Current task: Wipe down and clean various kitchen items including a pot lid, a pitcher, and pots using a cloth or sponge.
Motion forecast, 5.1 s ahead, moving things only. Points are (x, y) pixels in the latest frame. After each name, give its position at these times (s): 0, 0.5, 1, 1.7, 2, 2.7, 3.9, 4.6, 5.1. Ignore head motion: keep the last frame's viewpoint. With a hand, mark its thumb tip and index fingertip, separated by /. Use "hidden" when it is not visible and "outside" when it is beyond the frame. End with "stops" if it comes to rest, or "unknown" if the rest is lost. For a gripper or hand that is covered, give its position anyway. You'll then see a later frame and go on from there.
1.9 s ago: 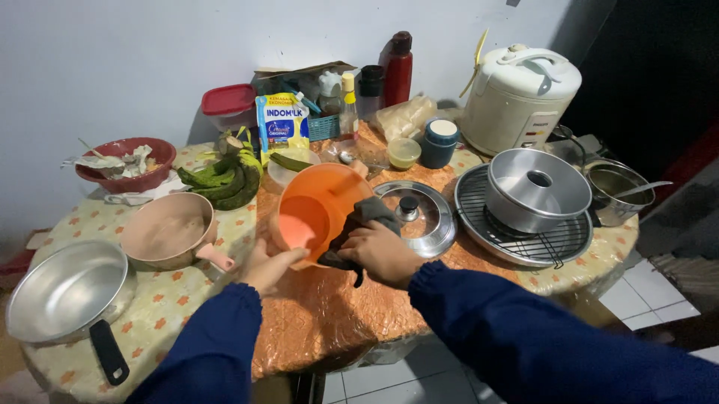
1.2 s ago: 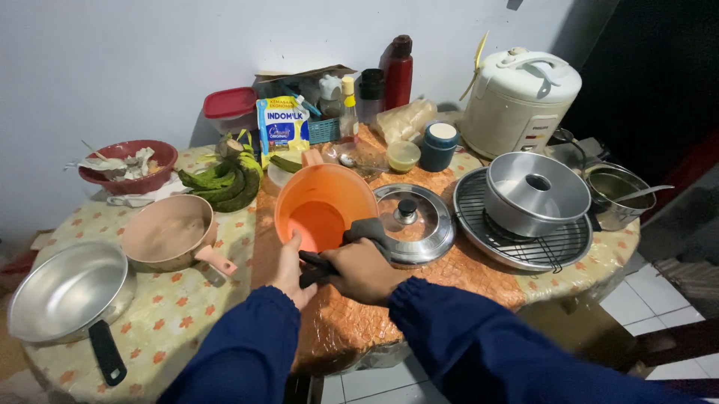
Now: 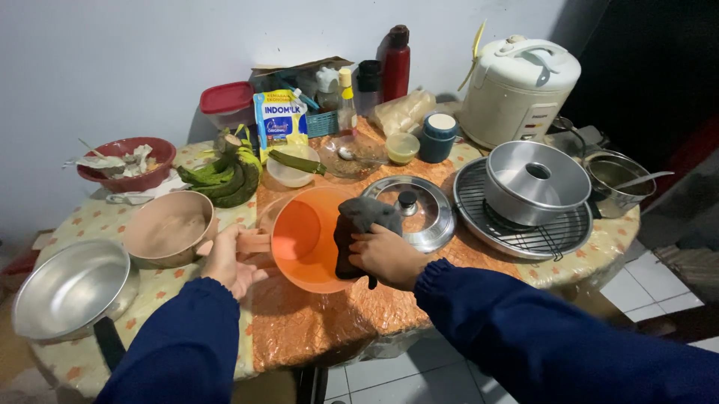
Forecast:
orange plastic pitcher: (312, 238) (313, 221) (312, 220) (302, 223) (309, 226) (313, 226) (322, 214) (323, 220) (323, 220)
yellow and dark grey cloth: (359, 227) (358, 231) (354, 229) (345, 223) (349, 231) (346, 231) (302, 259) (300, 251) (337, 235)
left hand: (239, 225)/(251, 226) (250, 245)/(265, 246) (249, 251)/(268, 248) (279, 209)/(258, 184) (276, 222)/(285, 190) (273, 223)/(284, 191) (277, 228)/(280, 195) (280, 238)/(279, 201) (276, 222)/(280, 197)
right hand: (366, 266)/(361, 262) (350, 284)/(332, 275) (343, 281)/(318, 274) (342, 274)/(305, 267) (324, 295)/(313, 279) (359, 243)/(356, 198) (299, 276)/(297, 262) (299, 257)/(296, 246) (334, 251)/(339, 250)

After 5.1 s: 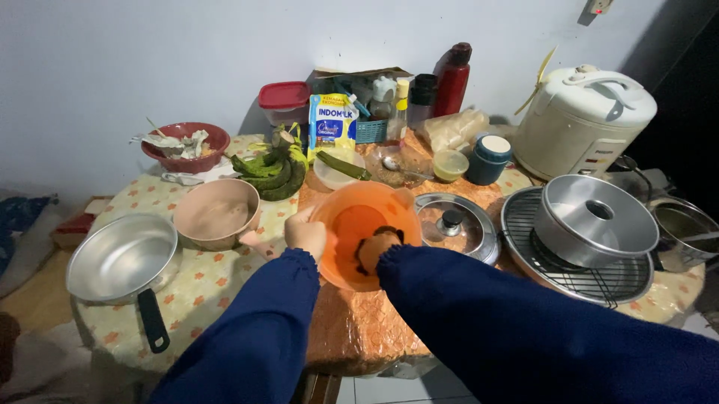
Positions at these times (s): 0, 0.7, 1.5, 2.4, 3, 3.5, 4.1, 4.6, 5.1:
orange plastic pitcher: (362, 229) (373, 222) (363, 240) (369, 234) (367, 242) (379, 240) (331, 221) (319, 218) (323, 215)
yellow and dark grey cloth: (371, 245) (340, 228) (351, 263) (344, 257) (382, 243) (385, 253) (373, 199) (421, 220) (372, 246)
left hand: (316, 225)/(322, 200) (324, 227)/(333, 200) (331, 214)/(329, 196) (324, 218)/(277, 231) (325, 222)/(303, 196) (332, 216)/(319, 195) (299, 211)/(298, 202) (292, 204)/(285, 205) (283, 198)/(291, 205)
right hand: (366, 261)/(370, 261) (335, 231)/(327, 223) (366, 277)/(358, 277) (353, 265)/(344, 261) (382, 273)/(385, 274) (363, 284)/(377, 281) (387, 231)/(375, 214) (437, 235)/(438, 214) (379, 250)/(371, 233)

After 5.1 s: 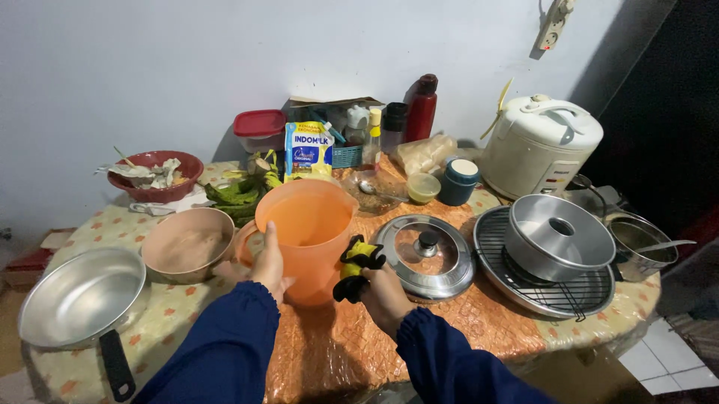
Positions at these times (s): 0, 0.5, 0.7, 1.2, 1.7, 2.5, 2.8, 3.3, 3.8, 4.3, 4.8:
orange plastic pitcher: (307, 239) (325, 214) (333, 204) (340, 197) stops
yellow and dark grey cloth: (356, 267) (367, 241) (372, 231) (375, 224) (346, 278) (333, 286) (335, 283) (335, 288) (337, 288) (339, 294) (351, 295)
pink saucepan: (189, 244) (189, 244) (189, 244) (189, 244) (189, 244) (189, 244) (201, 248) (226, 264) (250, 276) (256, 282) (253, 287)
left hand: (267, 224)/(274, 230) (294, 195)/(296, 203) (307, 185)/(306, 192) (313, 177)/(319, 193) (294, 258)/(297, 264) (245, 281)/(247, 281) (253, 294)/(256, 293) (282, 315)/(285, 312) (304, 326)/(308, 329) (285, 332)/(283, 337) (293, 319)/(271, 307)
right hand: (364, 271)/(355, 254) (373, 244)/(367, 232) (376, 232)/(373, 220) (379, 226)/(379, 215) (361, 274)/(356, 267) (345, 306)/(349, 277) (344, 314)/(348, 280) (347, 317)/(347, 283) (346, 316)/(349, 285) (342, 306)/(357, 283) (364, 299)/(368, 299)

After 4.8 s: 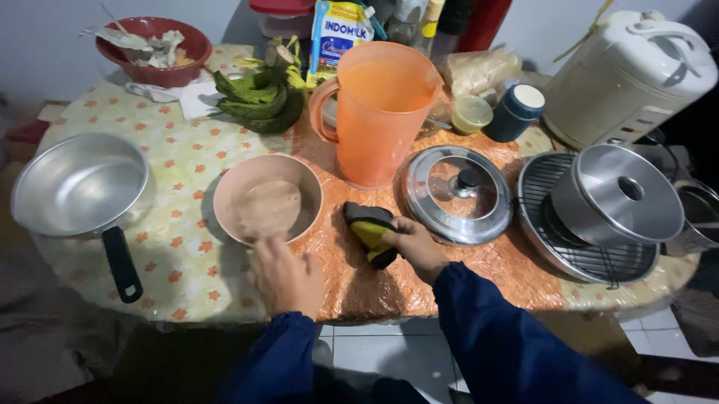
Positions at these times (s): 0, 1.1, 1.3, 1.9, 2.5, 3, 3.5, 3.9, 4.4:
yellow and dark grey cloth: (370, 231) (404, 266) (412, 230) (415, 287) (401, 320) (402, 287) (389, 275) (394, 286) (393, 259)
left hand: (306, 254)/(283, 238) (352, 278)/(350, 273) (345, 212)/(339, 209) (319, 261)/(321, 253) (336, 340)/(338, 337) (357, 273)/(343, 250) (377, 325)/(372, 285) (386, 286)/(373, 279) (370, 240)/(390, 239)
right hand: (384, 239)/(388, 239) (480, 227)/(470, 215) (504, 200)/(500, 198) (521, 288)/(508, 274) (475, 359)/(482, 355) (453, 280)/(478, 267) (406, 320)/(410, 284) (418, 279)/(411, 272) (398, 289)/(397, 267)

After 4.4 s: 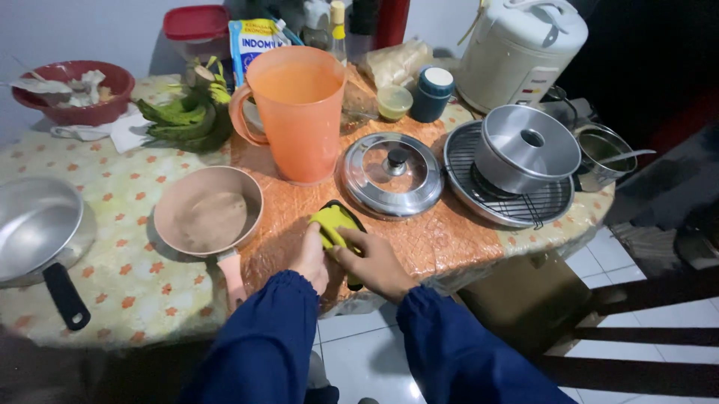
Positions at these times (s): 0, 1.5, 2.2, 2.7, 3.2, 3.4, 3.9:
yellow and dark grey cloth: (337, 230) (308, 239) (307, 223) (327, 245) (383, 219) (394, 225) (430, 225)
pink saucepan: (209, 210) (209, 210) (209, 210) (212, 213) (281, 221) (332, 223) (436, 250)
left hand: (317, 220)/(336, 216) (293, 241)/(278, 202) (252, 245)/(208, 243) (241, 264)/(240, 279) (295, 299)/(290, 304) (342, 310)/(329, 309) (405, 343)/(408, 342)
right hand: (339, 250)/(339, 234) (322, 247)/(321, 219) (312, 221)/(312, 217) (332, 243)/(303, 238) (385, 218)/(369, 215) (391, 232)/(388, 216) (405, 255)/(422, 227)

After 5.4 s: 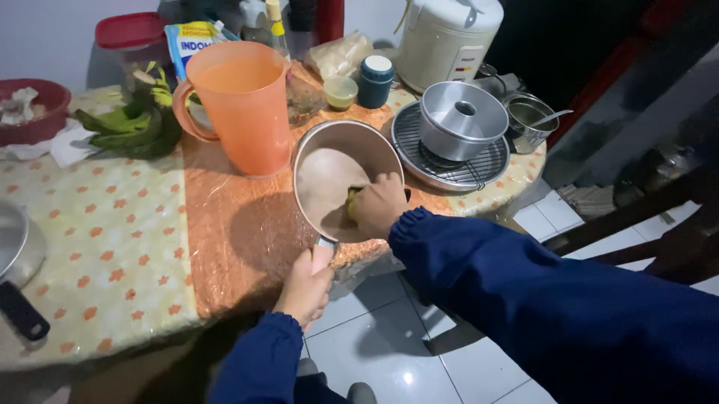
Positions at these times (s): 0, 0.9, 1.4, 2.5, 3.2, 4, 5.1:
yellow and dark grey cloth: (354, 203) (300, 177) (327, 137) (305, 179) (358, 174) (344, 167) (354, 168)
pink saucepan: (346, 181) (303, 140) (328, 150) (326, 148) (336, 171) (346, 213) (357, 207)
left hand: (330, 272)/(327, 265) (287, 224)/(285, 220) (309, 231)/(308, 222) (306, 232)/(302, 227) (293, 239)/(295, 231) (301, 270)/(304, 264) (293, 234)/(294, 231)
right hand: (363, 225)/(369, 216) (319, 189)/(315, 190) (342, 165)/(329, 135) (317, 194)/(302, 187) (380, 194)/(377, 185) (353, 151)/(348, 147) (373, 191)/(349, 168)

